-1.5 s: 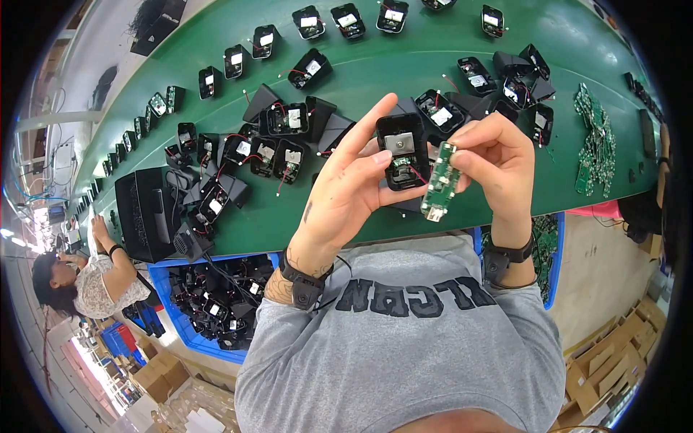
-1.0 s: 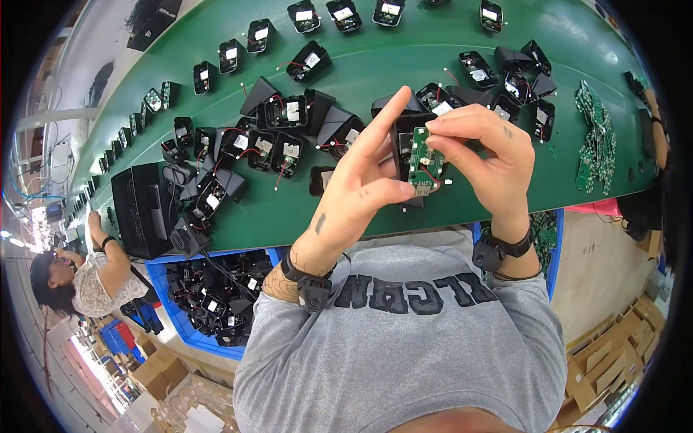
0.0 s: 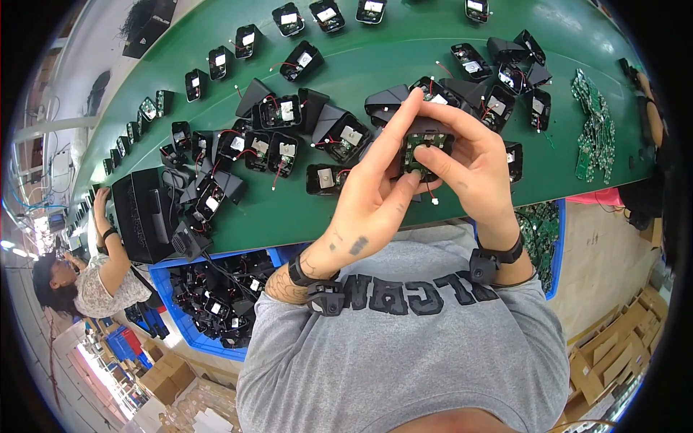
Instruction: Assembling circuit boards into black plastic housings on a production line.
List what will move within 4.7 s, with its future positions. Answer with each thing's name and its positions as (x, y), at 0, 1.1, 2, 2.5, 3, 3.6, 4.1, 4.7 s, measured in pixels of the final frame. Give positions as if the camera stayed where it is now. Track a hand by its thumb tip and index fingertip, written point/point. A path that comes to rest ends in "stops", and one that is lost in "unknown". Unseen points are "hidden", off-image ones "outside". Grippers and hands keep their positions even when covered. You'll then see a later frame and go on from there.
black plastic housing: (427, 155) (405, 147) (398, 148) (386, 125) (401, 152) (398, 132) (386, 95) (135, 114)
green circuit board: (427, 154) (403, 148) (413, 153) (400, 125) (400, 150) (400, 131) (385, 101) (132, 110)
left hand: (419, 176)/(405, 95) (402, 158)/(394, 120) (407, 167)/(390, 128) (399, 142)/(388, 108) (380, 137)/(403, 134) (389, 132)/(394, 111) (388, 127)/(359, 89) (123, 116)/(116, 102)
right hand: (417, 157)/(411, 105) (439, 168)/(435, 166) (437, 166)/(435, 162) (440, 134)/(437, 120) (443, 162)/(426, 149) (429, 159)/(430, 149) (397, 162)/(397, 103) (575, 169)/(586, 166)

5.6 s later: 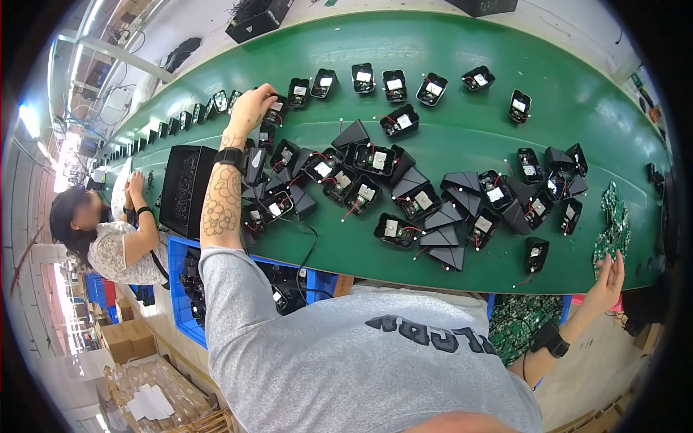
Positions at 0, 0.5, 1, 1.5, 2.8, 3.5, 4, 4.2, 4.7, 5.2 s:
black plastic housing: (275, 108) (402, 144) (467, 224) (481, 238) (487, 238) (482, 249) (480, 220) (482, 233) (478, 241) (475, 236)
green circuit board: hidden (524, 220) (494, 258) (480, 239) (490, 246) (476, 246) (470, 216) (477, 235) (476, 242) (478, 245)
left hand: (274, 100)/(273, 97) (377, 134)/(400, 133) (467, 201)/(483, 200) (482, 213)/(494, 195) (472, 262)/(506, 237) (474, 262)/(492, 223) (475, 225)/(470, 178) (475, 249)/(472, 196) (473, 250)/(478, 215) (474, 250)/(475, 214)
right hand: (610, 260)/(617, 251) (537, 214)/(543, 189) (509, 243)/(512, 231) (493, 227)/(493, 213) (486, 251)/(497, 206) (470, 255)/(476, 211) (482, 248)/(491, 232) (491, 245)/(498, 238) (491, 257)/(492, 252) (488, 252)/(494, 250)

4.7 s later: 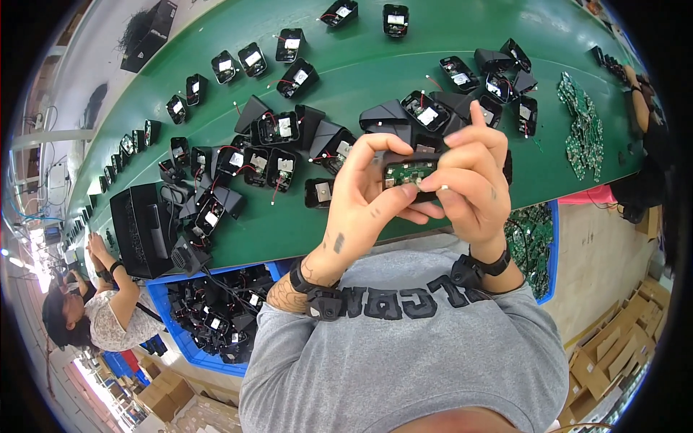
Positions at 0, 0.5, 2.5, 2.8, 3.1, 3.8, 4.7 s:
black plastic housing: (412, 174) (406, 170) (395, 185) (389, 149) (406, 138) (349, 64) (419, 17)
green circuit board: (412, 175) (416, 178) (397, 185) (397, 151) (420, 145) (355, 59) (419, 16)
black plastic housing: (177, 109) (177, 109) (177, 109) (177, 109) (177, 109) (177, 109) (164, 124)
left hand: (411, 186)/(405, 145) (413, 185)/(398, 144) (381, 177)/(405, 170) (397, 156)/(393, 130) (405, 147)/(390, 113) (334, 60)/(338, 53) (164, 123)/(157, 111)
right hand: (437, 188)/(434, 182) (432, 183)/(438, 178) (446, 202)/(424, 191) (425, 167)/(426, 157) (420, 141)/(423, 133) (366, 74)/(374, 68) (576, 90)/(582, 97)

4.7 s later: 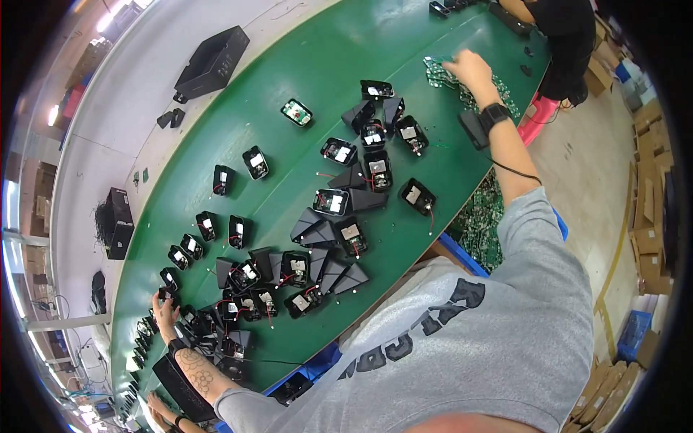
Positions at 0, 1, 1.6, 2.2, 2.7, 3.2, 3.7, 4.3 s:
black plastic housing: (168, 297) (320, 260) (325, 264) (331, 261) (334, 259) (349, 261) (339, 257) (336, 246)
green circuit board: hidden (362, 225) (338, 263) (328, 266) (329, 264) (342, 266) (335, 263) (327, 251)
left hand: (168, 296)/(158, 288) (323, 269)/(296, 228) (326, 288)/(301, 228) (344, 288)/(309, 234) (350, 281)/(310, 233) (360, 283)/(314, 226) (354, 277)/(315, 228) (352, 259)/(312, 226)
right hand: (445, 63)/(455, 62) (352, 206)/(341, 197) (328, 247)/(323, 238) (322, 252)/(319, 242) (325, 251)/(321, 240) (340, 269)/(320, 244) (337, 267)/(314, 232) (344, 244)/(341, 244)

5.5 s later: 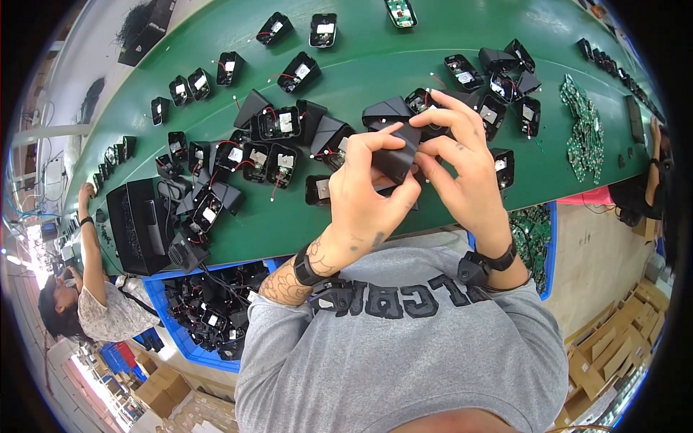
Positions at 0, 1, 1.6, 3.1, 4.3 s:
black plastic housing: (396, 153) (399, 150) (500, 77) (406, 6) (406, 6)
green circuit board: hidden (411, 151) (503, 82) (405, 5) (405, 5)
black plastic housing: (160, 110) (160, 110) (160, 110) (160, 110) (437, 118)
left hand: (410, 171)/(392, 138) (406, 159)/(400, 127) (449, 106)/(419, 60) (149, 122)/(152, 121) (384, 139)/(384, 82)
right hand: (425, 158)/(427, 157) (434, 152)/(438, 142) (438, 145)/(460, 90) (579, 131)/(580, 122) (558, 120)/(558, 101)

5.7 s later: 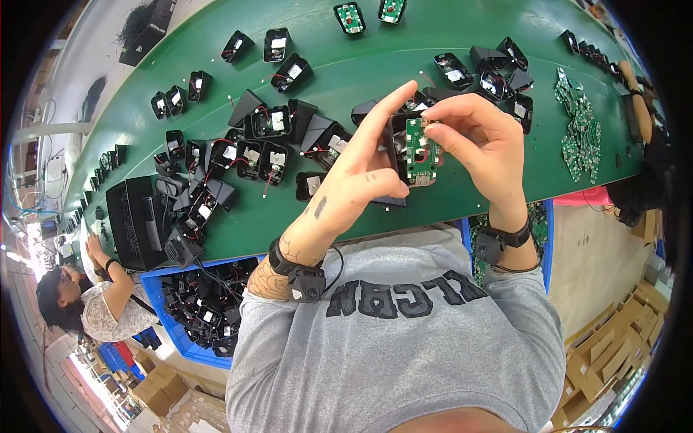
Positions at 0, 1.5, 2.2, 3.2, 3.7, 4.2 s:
black plastic housing: (408, 146) (412, 161) (397, 145) (398, 144) (396, 140) (415, 160)
green circuit board: (420, 152) (412, 161) (396, 141) (397, 141) (396, 139) (414, 156)
left hand: (398, 190)/(410, 91) (415, 184)/(411, 98) (419, 169)/(389, 93) (413, 167)/(391, 101) (417, 160)/(394, 107) (410, 167)/(395, 119)
right hand: (431, 133)/(428, 115) (412, 164)/(405, 116) (438, 141)/(437, 119) (407, 173)/(405, 153) (419, 157)/(419, 150) (432, 154)/(433, 153)

